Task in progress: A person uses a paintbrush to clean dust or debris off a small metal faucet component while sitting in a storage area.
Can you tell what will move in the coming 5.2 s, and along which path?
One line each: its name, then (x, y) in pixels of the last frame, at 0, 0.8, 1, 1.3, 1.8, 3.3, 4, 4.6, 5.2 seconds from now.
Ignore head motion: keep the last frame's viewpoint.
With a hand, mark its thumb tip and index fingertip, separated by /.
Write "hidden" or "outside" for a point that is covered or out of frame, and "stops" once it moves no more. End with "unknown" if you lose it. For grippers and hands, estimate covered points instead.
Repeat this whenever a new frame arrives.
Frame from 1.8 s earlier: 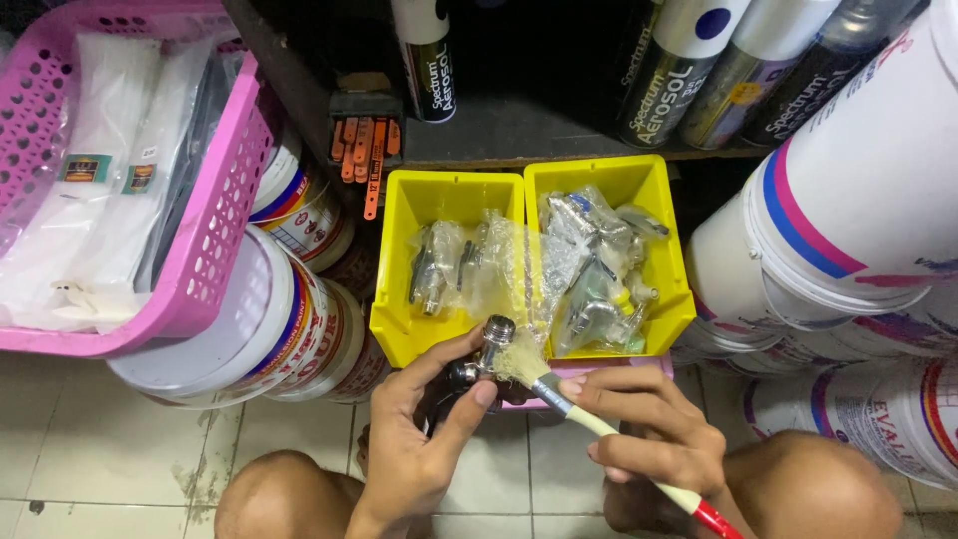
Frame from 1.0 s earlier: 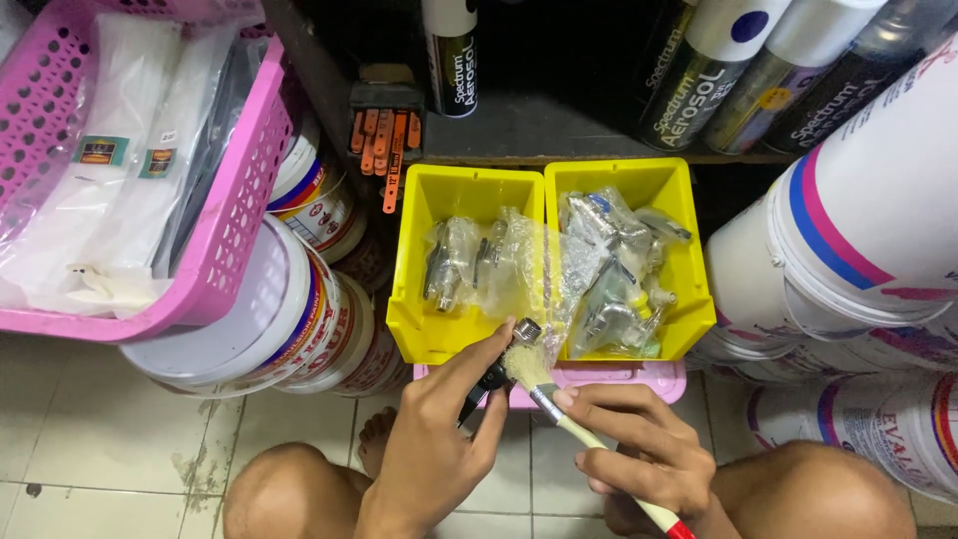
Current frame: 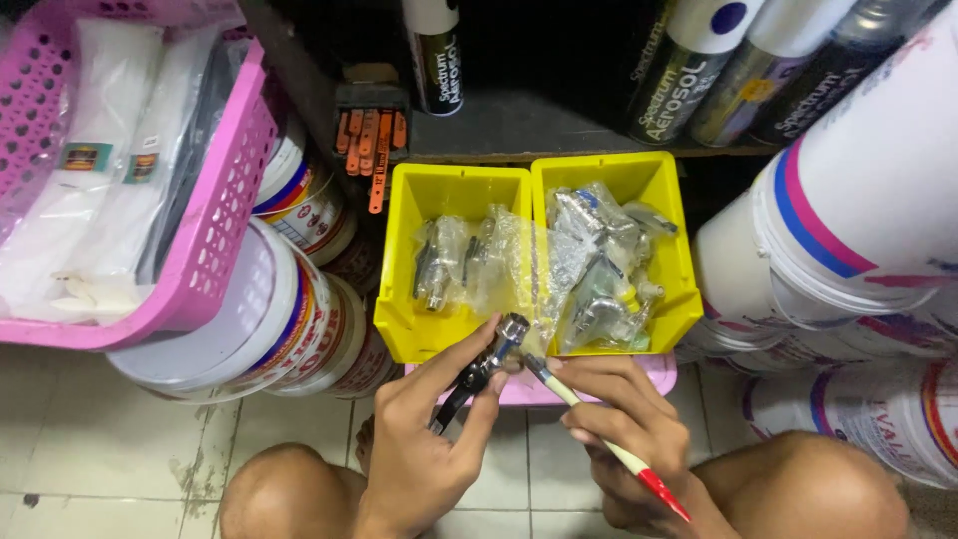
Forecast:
chrome faucet valve with black handle: (488, 362) (472, 363) (472, 355) (489, 342) (482, 334) (487, 353) (494, 342) (480, 337) (459, 346)
paintbrush with cream and red handle: (596, 419) (591, 454) (638, 434) (635, 409) (611, 417) (622, 416) (602, 442) (592, 446) (558, 459)
left hand: (495, 392)/(492, 323) (486, 398)/(485, 322) (480, 385)/(481, 333) (472, 358)/(492, 324) (468, 357)/(483, 322) (482, 367)/(497, 341) (481, 356)/(497, 321) (474, 352)/(480, 314) (439, 356)/(436, 323)
right hand: (568, 431)/(569, 423) (586, 486)/(603, 481) (662, 475)/(646, 456) (652, 434)/(626, 417) (599, 419)/(584, 418) (614, 403)/(576, 394) (582, 441)/(550, 427) (579, 439)/(549, 419) (549, 468)/(522, 444)

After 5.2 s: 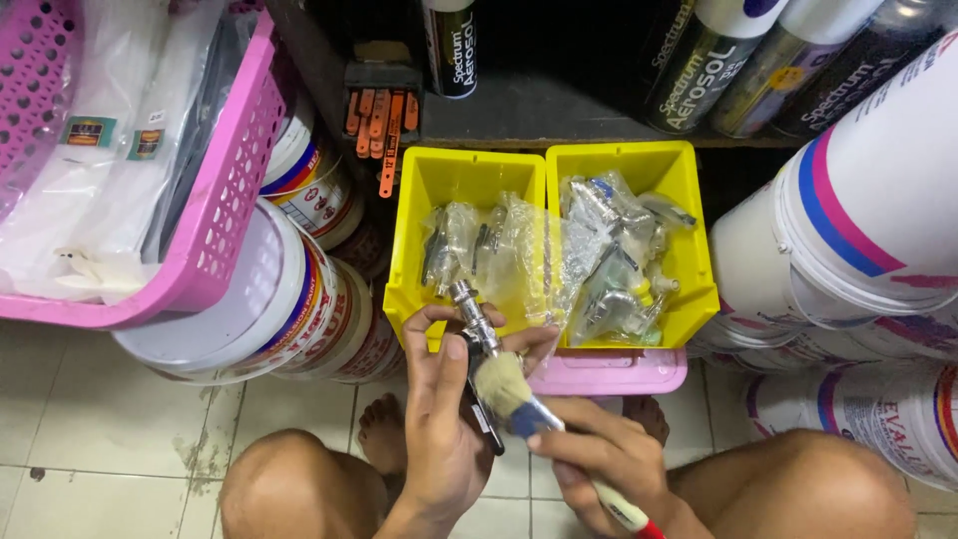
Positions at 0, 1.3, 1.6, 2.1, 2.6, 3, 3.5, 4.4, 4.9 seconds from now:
chrome faucet valve with black handle: (477, 335) (486, 341) (491, 352) (498, 356) (495, 349) (500, 344) (517, 363) (509, 356) (513, 354)
paintbrush with cream and red handle: (576, 457) (625, 423) (631, 408) (635, 407) (629, 425) (625, 426) (654, 400) (653, 401) (665, 379)
left hand: (457, 345)/(454, 310) (464, 344)/(476, 326) (465, 350)/(482, 337) (479, 354)/(490, 344) (503, 360)/(489, 343) (497, 353)/(485, 318) (498, 352)/(507, 305) (515, 361)/(514, 307) (517, 362)/(517, 304)
right hand: (568, 465)/(539, 439) (619, 422)/(583, 413) (625, 394)/(590, 391) (631, 392)/(597, 394) (623, 408)/(591, 413) (621, 413)/(581, 421) (645, 389)/(615, 360) (620, 403)/(613, 374) (642, 392)/(619, 363)

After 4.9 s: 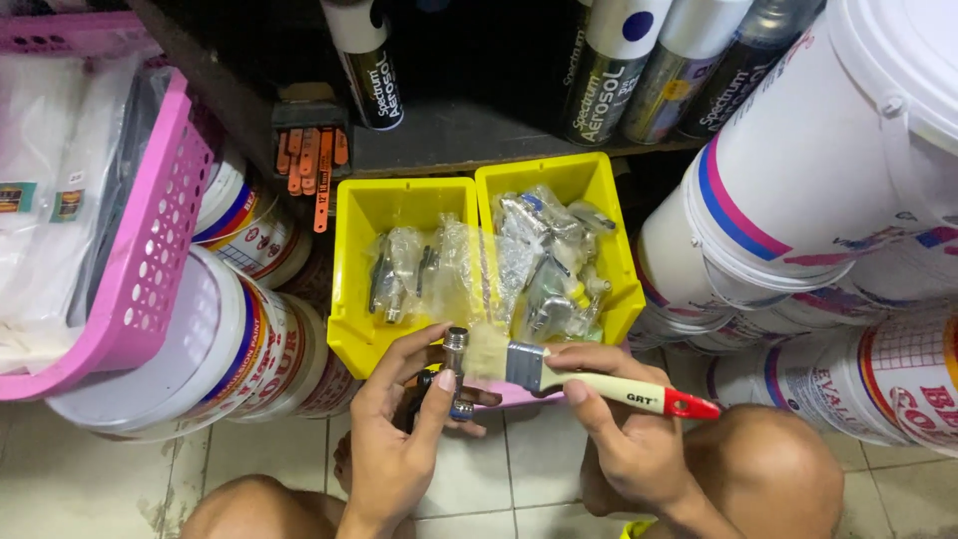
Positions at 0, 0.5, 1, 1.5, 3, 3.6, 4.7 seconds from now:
chrome faucet valve with black handle: (449, 374) (457, 365) (456, 361) (451, 356) (438, 351) (403, 346) (457, 368)
paintbrush with cream and red handle: (588, 382) (580, 395) (572, 400) (575, 373) (566, 375) (519, 435) (591, 400)
left hand: (453, 382)/(450, 327) (454, 383)/(455, 330) (455, 373)/(459, 329) (440, 371)/(445, 326) (418, 367)/(434, 313) (388, 364)/(399, 300) (439, 386)/(449, 330)
right hand: (569, 396)/(548, 372) (560, 400)/(541, 386) (550, 406)/(532, 394) (542, 380)/(532, 366) (541, 384)/(537, 370) (501, 431)/(495, 420) (567, 406)/(562, 388)

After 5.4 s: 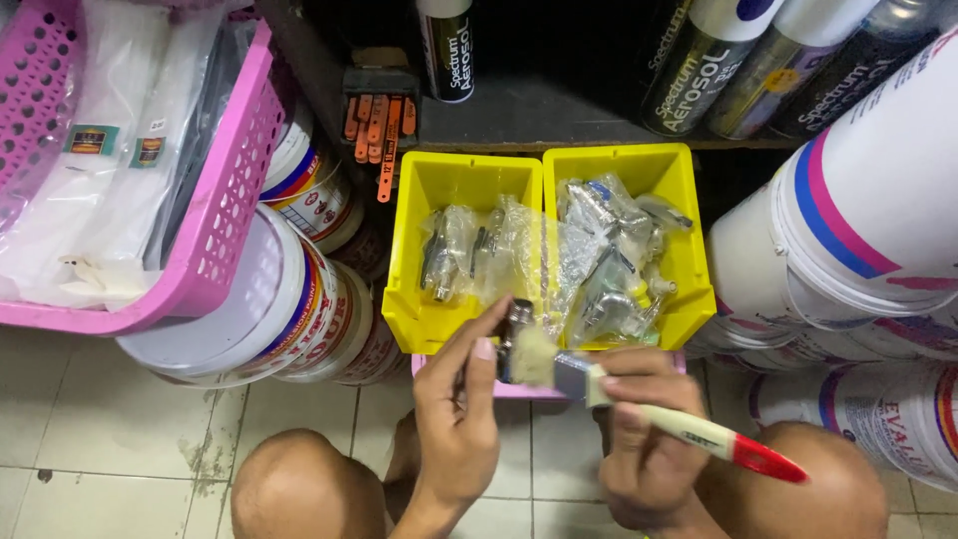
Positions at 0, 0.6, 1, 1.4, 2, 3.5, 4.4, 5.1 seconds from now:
chrome faucet valve with black handle: (510, 341) (498, 331) (496, 328) (495, 332) (503, 338) (498, 350) (520, 364) (496, 359)
paintbrush with cream and red handle: (644, 404) (615, 414) (610, 415) (595, 432) (650, 396) (637, 376) (660, 372) (639, 395)
left hand: (490, 348)/(511, 302) (482, 348)/(495, 299) (483, 341)/(493, 288) (480, 341)/(489, 287) (484, 353)/(497, 300) (484, 343)/(498, 304) (532, 380)/(529, 309) (505, 369)/(538, 302)
right hand: (611, 406)/(607, 387) (584, 407)/(575, 393) (585, 409)/(575, 394) (570, 425)/(558, 411) (613, 397)/(609, 381) (624, 378)/(609, 367) (637, 375)/(624, 357) (624, 400)/(605, 384)

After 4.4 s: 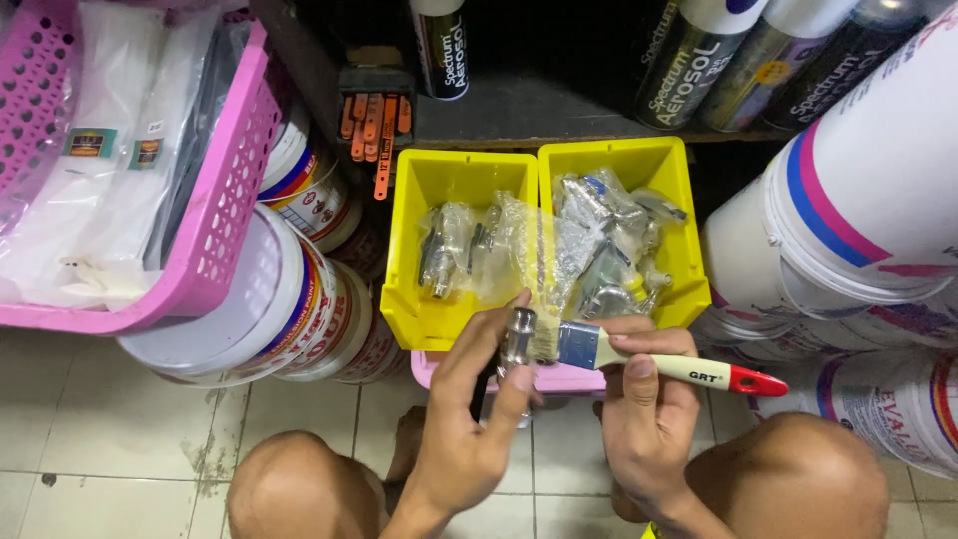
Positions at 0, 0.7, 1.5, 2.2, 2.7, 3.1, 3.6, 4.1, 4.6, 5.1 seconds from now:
chrome faucet valve with black handle: (513, 353) (489, 349) (524, 367) (476, 346) (496, 339) (502, 331) (517, 336) (510, 331) (513, 342) (514, 338)
paintbrush with cream and red handle: (653, 361) (631, 384) (692, 387) (603, 418) (621, 422) (640, 410) (687, 361) (674, 342) (678, 367) (695, 359)
left hand: (524, 369)/(522, 299) (498, 359)/(531, 292) (501, 354)/(571, 341) (421, 347)/(518, 351) (454, 354)/(490, 319) (500, 354)/(507, 319) (523, 362)/(517, 329) (515, 356)/(515, 322) (514, 363)/(515, 326) (536, 373)/(524, 329)
right hand: (629, 363)/(617, 347) (617, 389)/(598, 374) (666, 389)/(652, 369) (584, 419)/(567, 406) (595, 419)/(582, 403) (611, 409)/(594, 398) (656, 364)/(647, 345) (659, 344)/(650, 329) (676, 367)/(664, 349) (690, 363)/(674, 343)

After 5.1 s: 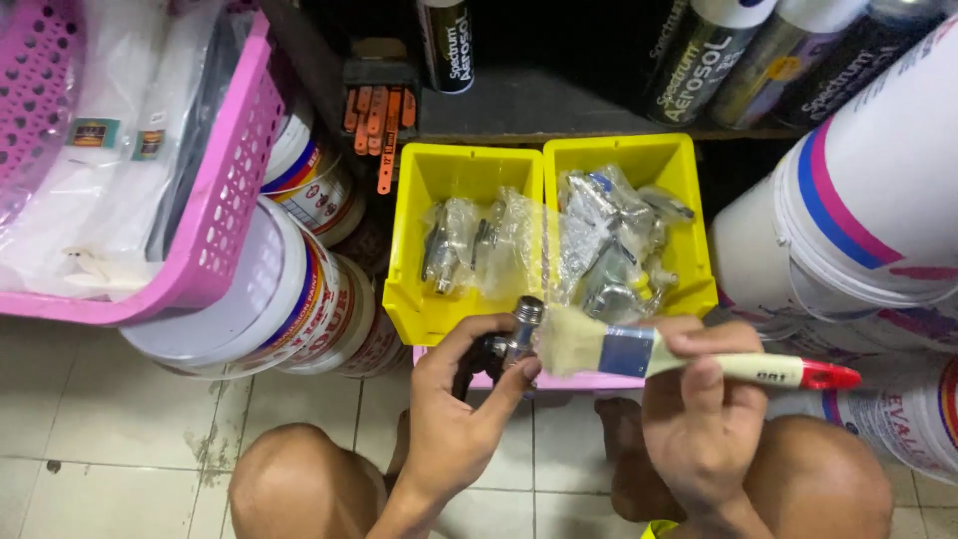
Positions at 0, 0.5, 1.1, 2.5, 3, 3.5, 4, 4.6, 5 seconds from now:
paintbrush with cream and red handle: (696, 361) (691, 328) (681, 359) (669, 390) (663, 383) (660, 380) (659, 385) (658, 378) (668, 392)
left hand: (535, 374)/(523, 329) (537, 367)/(526, 328) (531, 359)/(526, 320) (528, 358)/(523, 318) (546, 367)/(531, 313) (524, 360)/(535, 313) (518, 371)/(524, 316) (543, 377)/(531, 325) (549, 379)/(543, 307)
right hand: (691, 364)/(675, 344) (679, 336)/(666, 320) (668, 363)/(655, 348) (649, 395)/(647, 374) (645, 385)/(642, 363) (640, 384)/(638, 366) (638, 386)/(637, 365) (634, 378)/(633, 360) (651, 390)/(645, 369)

